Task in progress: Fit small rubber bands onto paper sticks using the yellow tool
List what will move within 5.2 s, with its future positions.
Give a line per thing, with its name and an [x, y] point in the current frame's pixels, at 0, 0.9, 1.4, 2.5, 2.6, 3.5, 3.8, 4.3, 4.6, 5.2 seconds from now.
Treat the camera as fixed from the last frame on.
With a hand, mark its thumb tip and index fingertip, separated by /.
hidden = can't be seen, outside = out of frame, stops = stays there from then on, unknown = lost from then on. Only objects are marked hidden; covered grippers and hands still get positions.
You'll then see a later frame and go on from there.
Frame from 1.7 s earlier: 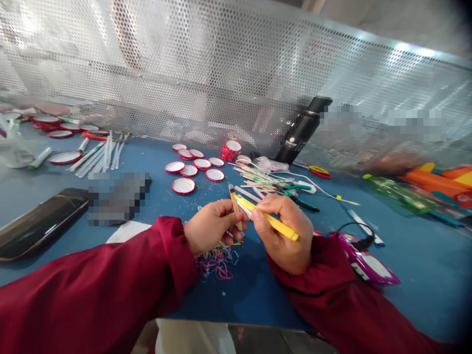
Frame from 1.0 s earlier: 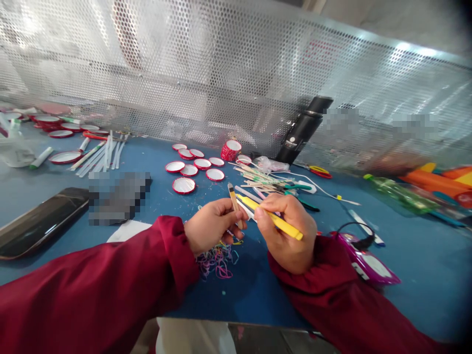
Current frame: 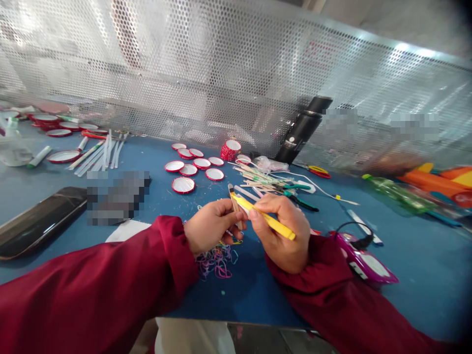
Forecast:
yellow pen-shaped tool: [263, 217] [271, 212] [269, 196] [258, 184] [258, 174] [300, 118] [243, 153] [292, 211] [327, 226] [311, 220]
tan paper stick with dark tip: [235, 204] [233, 200] [229, 189] [223, 180] [222, 180] [218, 181] [204, 164] [208, 167] [209, 166] [223, 183]
pink hot glue gun: [313, 232] [313, 232] [313, 232] [313, 232] [313, 232] [313, 232] [313, 232] [313, 232] [305, 227] [289, 218]
left hand: [254, 212]/[245, 219] [251, 211]/[243, 216] [236, 200]/[235, 204] [228, 193]/[226, 194] [228, 193]/[226, 194] [228, 189]/[226, 190] [216, 174]/[216, 176] [219, 176]/[216, 179] [220, 177]/[217, 181] [231, 192]/[229, 196]
right hand: [254, 212]/[259, 210] [257, 207]/[261, 206] [256, 196]/[249, 190] [246, 182]/[241, 177] [246, 175]/[241, 169] [304, 98]/[284, 110] [255, 145]/[247, 150] [282, 201]/[274, 196] [312, 221]/[301, 209] [315, 229]/[303, 223]

